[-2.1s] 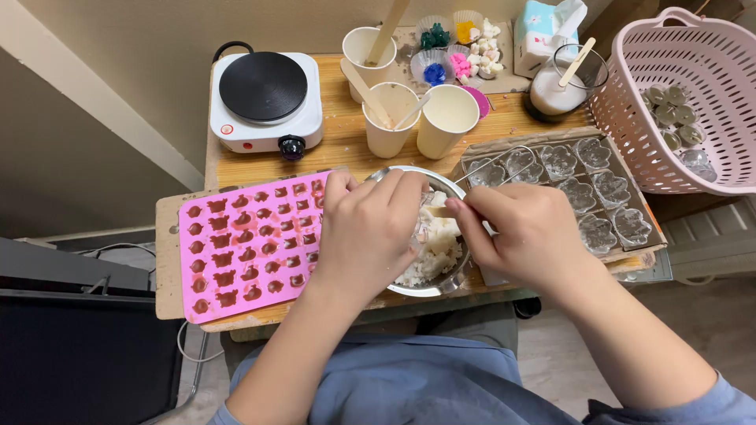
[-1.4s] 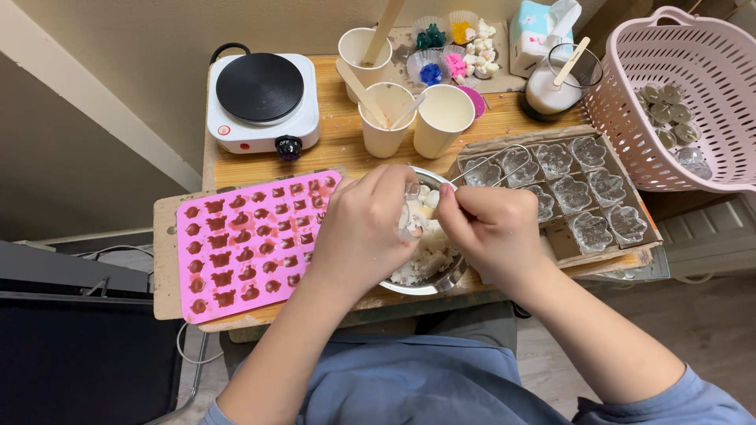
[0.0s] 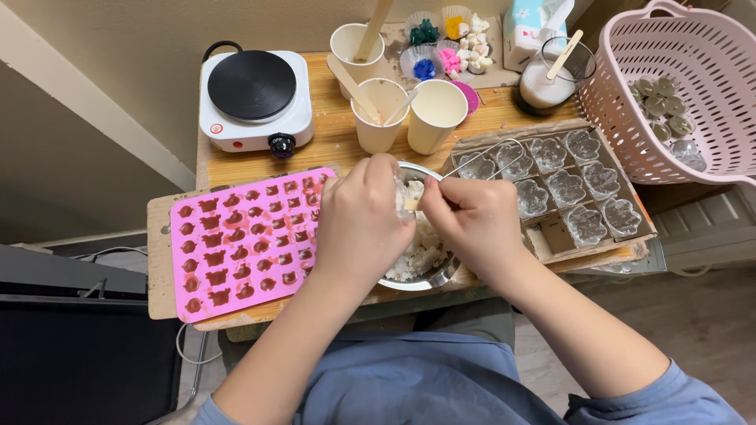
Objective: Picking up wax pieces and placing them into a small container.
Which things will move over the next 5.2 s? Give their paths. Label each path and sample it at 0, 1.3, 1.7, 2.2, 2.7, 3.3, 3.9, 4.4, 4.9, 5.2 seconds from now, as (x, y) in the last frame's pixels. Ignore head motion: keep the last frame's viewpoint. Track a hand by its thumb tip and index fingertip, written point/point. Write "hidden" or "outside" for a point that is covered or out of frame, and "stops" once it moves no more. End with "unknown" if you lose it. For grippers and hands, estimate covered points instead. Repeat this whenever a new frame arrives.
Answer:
small clear flower-shaped glass cup: (403, 198) (409, 197) (398, 195) (413, 207) (406, 221) (409, 225) (403, 227) (399, 211) (393, 218) (395, 227)
flat wooden craft stick: (416, 204) (440, 193) (443, 208) (438, 204) (437, 220) (432, 227) (422, 225) (418, 209) (422, 212) (418, 218)
left hand: (404, 208)/(392, 175) (389, 217)/(425, 162) (401, 206)/(404, 158) (398, 228)/(411, 173) (396, 222)/(410, 177) (397, 225)/(409, 193) (399, 243)/(409, 199) (400, 225)/(405, 184) (401, 232)/(410, 195) (385, 243)/(417, 212)
right hand: (425, 182)/(443, 206) (459, 200)/(464, 188) (466, 216)/(469, 210) (449, 212)/(455, 206) (449, 232)/(451, 229) (438, 233)/(439, 230) (429, 228)/(430, 222) (427, 213)/(427, 207) (446, 224)/(432, 209) (450, 234)/(422, 205)

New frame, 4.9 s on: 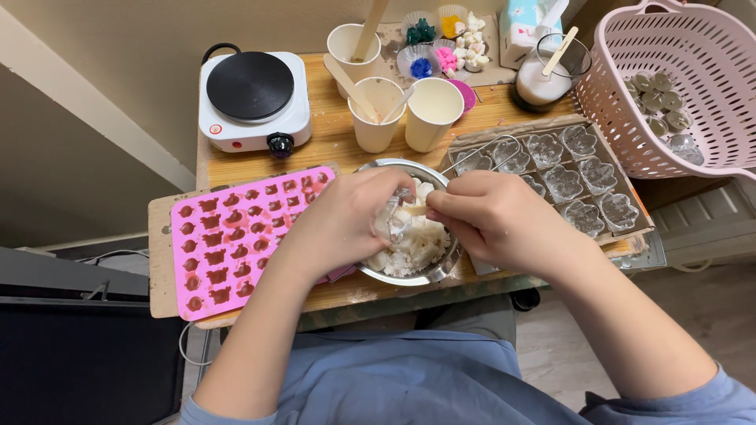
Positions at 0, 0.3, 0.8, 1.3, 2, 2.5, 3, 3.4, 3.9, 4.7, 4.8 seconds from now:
small clear flower-shaped glass cup: (391, 217) (393, 226) (394, 202) (388, 210) (405, 212) (401, 201) (390, 200) (375, 188) (382, 208) (402, 228) (403, 225)
flat wooden craft stick: (419, 210) (415, 216) (423, 198) (425, 206) (428, 216) (427, 221) (428, 225) (439, 223) (446, 220) (433, 232) (431, 231)
left hand: (399, 231)/(407, 193) (384, 242)/(415, 210) (396, 228)/(407, 181) (377, 229)/(399, 180) (390, 212)/(414, 179) (394, 192)/(412, 166) (381, 195)/(405, 166) (387, 202)/(379, 153) (407, 216)/(380, 173) (392, 237)/(407, 195) (395, 235)/(410, 194)
right hand: (443, 222)/(429, 207) (447, 231)/(419, 203) (446, 208)/(452, 202) (455, 229)/(431, 192) (440, 227)/(431, 211) (446, 232)/(436, 216) (449, 239)/(437, 220) (464, 237)/(445, 220) (479, 236)/(471, 216) (440, 232)/(456, 240) (438, 233)/(454, 243)

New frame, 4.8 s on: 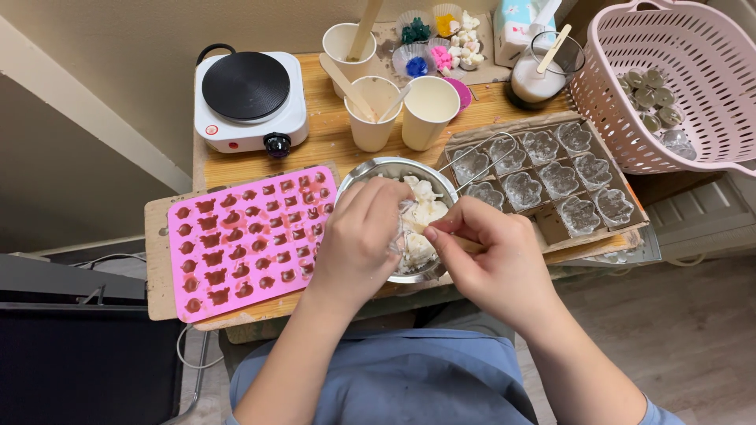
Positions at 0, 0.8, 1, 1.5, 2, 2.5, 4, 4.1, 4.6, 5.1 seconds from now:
small clear flower-shaped glass cup: (398, 227) (392, 212) (390, 205) (397, 203) (387, 191) (405, 210) (382, 199) (386, 202) (393, 219) (397, 224)
flat wooden craft stick: (426, 233) (425, 212) (419, 199) (415, 201) (401, 200) hidden (430, 200) (425, 199) (418, 213) (417, 211)
left hand: (390, 237)/(405, 196) (385, 225)/(396, 182) (384, 218)/(393, 172) (392, 221)/(396, 175) (385, 205)/(376, 165) (388, 212)/(404, 190) (394, 225)/(396, 177) (399, 229)/(396, 181) (399, 226)/(392, 194) (400, 241)/(406, 197)
right hand: (433, 234)/(449, 243) (435, 214)/(436, 215) (428, 197)/(437, 209) (429, 171)/(436, 200) (417, 174)/(429, 201) (427, 178)/(453, 199) (455, 209)/(462, 205) (448, 214)/(458, 212) (429, 225)/(442, 229) (430, 217)/(431, 211)

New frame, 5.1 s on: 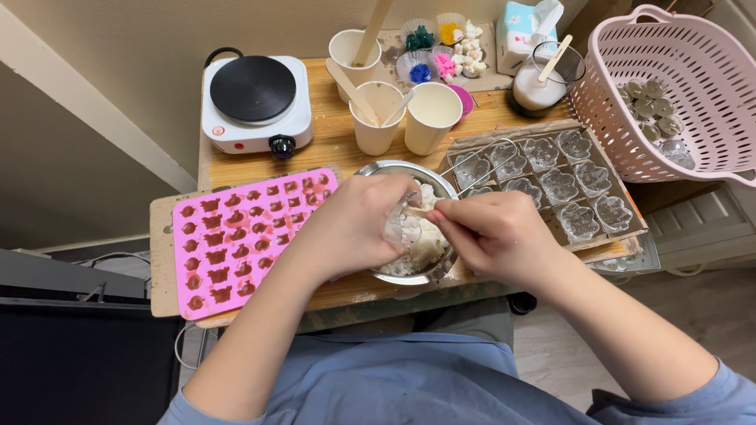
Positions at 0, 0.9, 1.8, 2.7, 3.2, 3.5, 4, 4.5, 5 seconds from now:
small clear flower-shaped glass cup: (402, 224) (395, 199) (391, 191) (401, 226) (407, 237) (407, 244) (408, 238) (404, 211) (395, 207)
flat wooden craft stick: (422, 213) (432, 204) (433, 213) (419, 215) (416, 228) (411, 229) hidden hidden hidden
left hand: (404, 241)/(411, 198) (374, 203)/(409, 165) (366, 200)/(409, 169) (415, 268)/(420, 219) (410, 273)/(414, 234) (408, 273)/(405, 240) (394, 267)/(434, 241) (380, 209)/(384, 204) (374, 194)/(390, 168)
right hand: (435, 219)/(436, 212) (449, 211)/(459, 199) (461, 221)/(448, 205) (474, 245)/(445, 209) (466, 261)/(434, 220) (458, 262)/(429, 221) (463, 238)/(425, 207) (457, 199)/(430, 177) (447, 201)/(444, 179)

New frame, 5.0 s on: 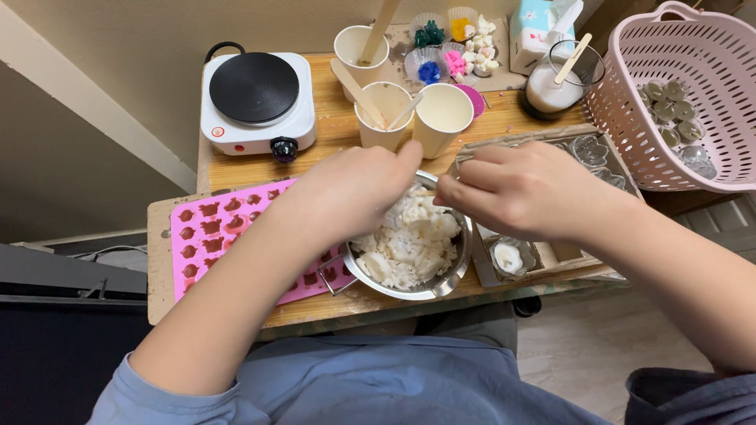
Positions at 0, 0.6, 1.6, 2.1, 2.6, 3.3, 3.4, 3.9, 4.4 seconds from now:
small clear flower-shaped glass cup: (399, 209) (399, 204) (412, 227) (416, 229) (406, 194) (401, 216) (404, 214) (408, 216) (410, 214)
flat wooden craft stick: hidden (438, 203) (426, 220) (433, 210) (438, 176) (440, 201) (440, 208) (440, 229) (440, 220)
left hand: (378, 195)/(395, 168) (395, 224)/(395, 175) (405, 244)/(409, 200) (411, 248)/(421, 201) (415, 220)/(410, 164) (393, 238)/(419, 182) (393, 232)/(420, 184) (390, 233)/(421, 184) (387, 226)/(419, 183)
right hand: (454, 205)/(452, 182) (464, 226)/(461, 201) (438, 234)/(439, 227) (448, 216)/(443, 209) (439, 187)/(436, 168) (485, 235)/(454, 199) (478, 237)/(452, 207) (477, 258)/(455, 227) (467, 250)/(453, 225)

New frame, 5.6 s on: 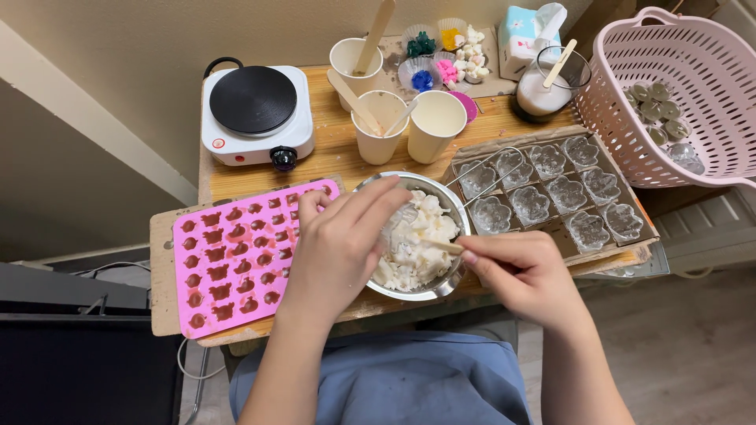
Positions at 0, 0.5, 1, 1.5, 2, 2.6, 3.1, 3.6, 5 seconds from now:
small clear flower-shaped glass cup: (397, 226) (368, 228) (386, 240) (380, 241) (377, 249) (376, 251) (377, 256) (385, 268) (394, 258)
flat wooden craft stick: (449, 247) (448, 250) (447, 253) (467, 235) (461, 219) (469, 206) (481, 209) (488, 201) (418, 260)
left hand: (374, 238)/(402, 194) (374, 253)/(370, 191) (406, 268)/(381, 197) (411, 269)/(382, 207) (413, 278)/(380, 214) (412, 281)/(378, 215) (410, 285)/(379, 220) (417, 285)/(389, 237) (400, 265)/(392, 229)
right hand: (470, 258)/(463, 242) (479, 263)/(468, 241) (476, 266)/(462, 245) (500, 248)/(493, 262) (497, 241)/(472, 225) (494, 230)/(446, 207) (490, 212)/(482, 223) (516, 238)/(496, 244) (438, 263)/(436, 274)

